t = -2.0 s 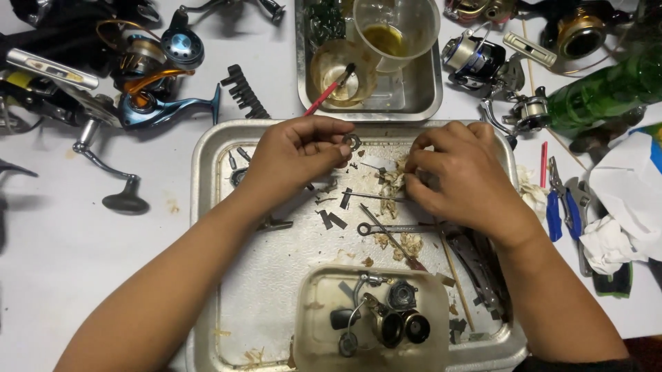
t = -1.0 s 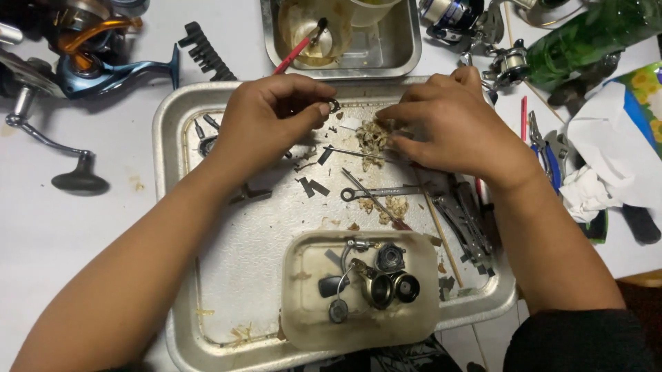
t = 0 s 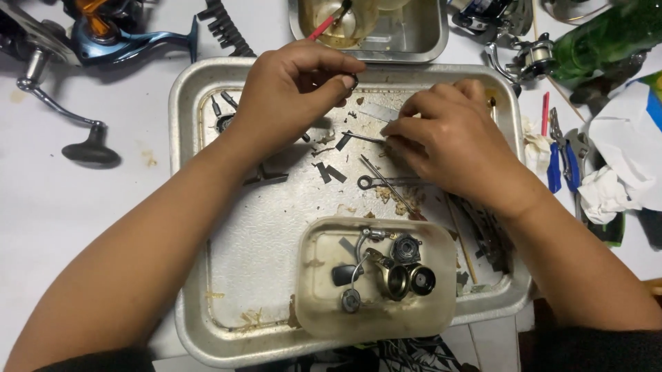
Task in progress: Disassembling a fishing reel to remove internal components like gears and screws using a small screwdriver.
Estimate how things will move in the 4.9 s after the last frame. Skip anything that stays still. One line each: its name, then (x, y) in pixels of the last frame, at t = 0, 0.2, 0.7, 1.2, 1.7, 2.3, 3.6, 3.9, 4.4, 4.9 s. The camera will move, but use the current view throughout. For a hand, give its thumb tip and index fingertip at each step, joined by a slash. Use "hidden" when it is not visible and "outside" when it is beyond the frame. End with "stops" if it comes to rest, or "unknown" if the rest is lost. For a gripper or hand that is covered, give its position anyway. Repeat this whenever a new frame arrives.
small metal ring part: (353, 81) (349, 72) (340, 60) (339, 58) stops
left hand: (351, 81)/(360, 67) (345, 71)/(355, 57) (338, 61)/(347, 45) (339, 59)/(345, 39) (339, 61)/(339, 31) (338, 59)/(340, 44) stops
right hand: (389, 147)/(387, 132) (354, 153)/(344, 138) (342, 146)/(343, 133) (365, 134)/(373, 124) (361, 137)/(354, 117) (346, 138)/(351, 128) (356, 145)/(361, 128) stops

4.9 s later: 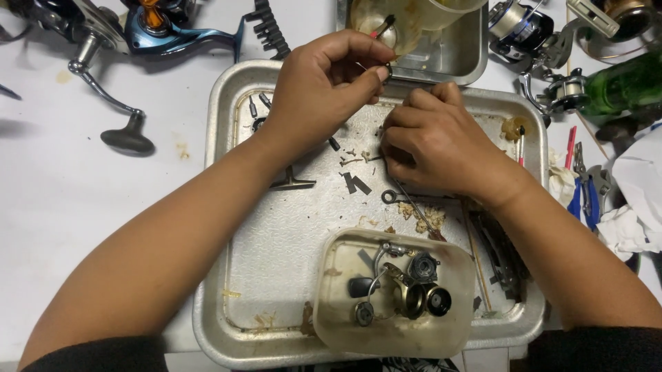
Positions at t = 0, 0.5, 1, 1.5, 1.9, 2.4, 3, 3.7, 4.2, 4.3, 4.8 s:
small metal ring part: (387, 70) (387, 71) (422, 85) (439, 89) (439, 102) (426, 103) (426, 111) (425, 117) (425, 118) (426, 117) (432, 114)
small dark sandpaper strip: (375, 157) (382, 156) (450, 120) (458, 84) (444, 93) (429, 89) (417, 96) (426, 102) (430, 108) (433, 107) (435, 102)
left hand: (385, 73)/(389, 60) (386, 74)/(390, 59) (420, 86)/(432, 66) (431, 94)/(435, 75) (429, 117)/(432, 92) (418, 102)/(426, 78) (409, 99)/(414, 90) (412, 112)/(425, 101) (421, 114)/(433, 98) (425, 115)/(437, 97) (425, 115)/(434, 101)
right hand: (387, 163)/(395, 147) (398, 161)/(396, 149) (458, 115)/(449, 102) (460, 100)/(469, 81) (442, 102)/(449, 87) (428, 109)/(430, 94) (431, 117)/(432, 117) (430, 116)/(428, 127) (430, 113)/(431, 128) (430, 112)/(432, 128) (441, 105)/(434, 124)

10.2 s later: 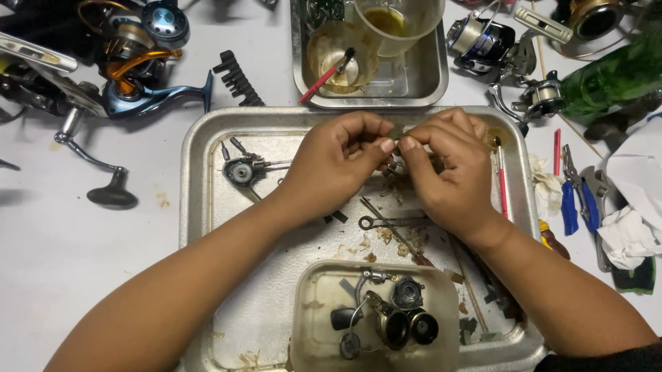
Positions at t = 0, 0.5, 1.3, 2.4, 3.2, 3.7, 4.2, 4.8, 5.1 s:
small metal ring part: (397, 147) (400, 144) (395, 148) (396, 140) (401, 129) (397, 143) (399, 136) (401, 146) (399, 149)
left hand: (389, 140)/(396, 132) (390, 136)/(396, 132) (389, 134)/(393, 132) (385, 136)/(389, 125) (379, 135)/(385, 124) (385, 138)/(391, 135) (385, 138)/(392, 127) (391, 146)/(396, 137) (393, 141)/(395, 141)
right hand: (403, 137)/(400, 153) (407, 137)/(402, 155) (403, 137)/(402, 154) (403, 132)/(404, 148) (411, 130)/(410, 146) (401, 140)/(405, 162) (408, 136)/(405, 156) (406, 147)/(410, 171) (404, 148)/(410, 172)

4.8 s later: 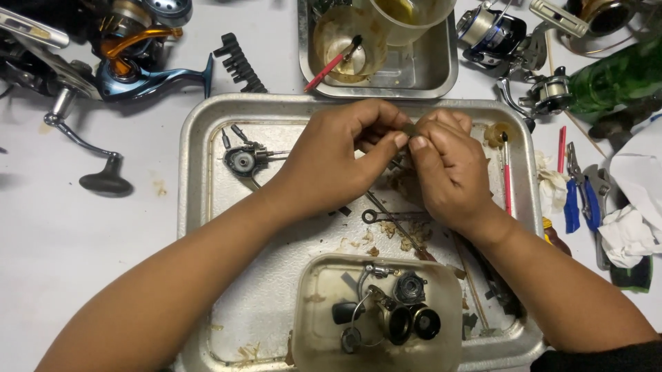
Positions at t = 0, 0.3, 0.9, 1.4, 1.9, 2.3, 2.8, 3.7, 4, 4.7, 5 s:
small metal ring part: (410, 138) (408, 141) (403, 146) (404, 142) (405, 139) (398, 148) (401, 147) (400, 148) (405, 140) (405, 138) (410, 139)
left hand: (401, 138)/(406, 129) (403, 133)/(405, 133) (401, 132)/(402, 136) (398, 133)/(401, 135) (399, 131)/(396, 137) (400, 128)/(396, 139) (400, 133)/(401, 135) stops

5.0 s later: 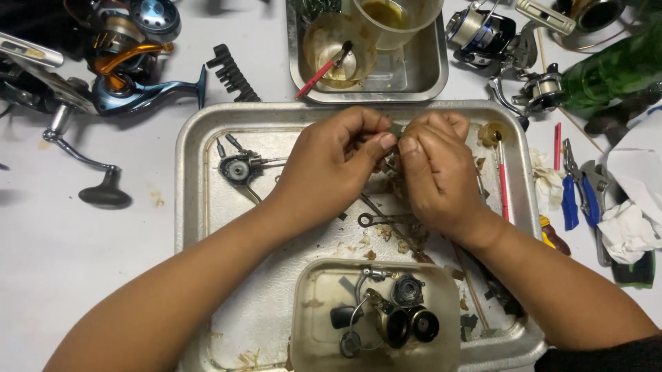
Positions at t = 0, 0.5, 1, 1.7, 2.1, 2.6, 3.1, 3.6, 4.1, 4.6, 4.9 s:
small metal ring part: (399, 144) (393, 150) (392, 148) (389, 150) (391, 147) (394, 143) (395, 142) (401, 132) (405, 125) (404, 128) (393, 141)
small dark sandpaper strip: (397, 130) (395, 132) (395, 126) (394, 128) (394, 123) (395, 124) (394, 121) (391, 118) (387, 113) (392, 119) (389, 125)
left hand: (391, 138)/(390, 142) (391, 133)/(386, 147) (391, 132)/(386, 142) (390, 131)/(384, 143) (385, 130)/(391, 132) (388, 129)/(392, 127) (388, 126)/(390, 126) (385, 126)/(389, 120) (382, 126)/(384, 111) (385, 134)/(387, 115) (384, 133)/(388, 122)
right hand: (405, 145)/(403, 169) (402, 146)/(399, 169) (402, 145)/(403, 169) (399, 146)/(399, 169) (403, 140)/(400, 166) (402, 142)/(401, 161) (405, 140)/(399, 158) (418, 128)/(408, 158) (418, 123)/(406, 152) (416, 126)/(403, 152) (399, 136)/(399, 159)

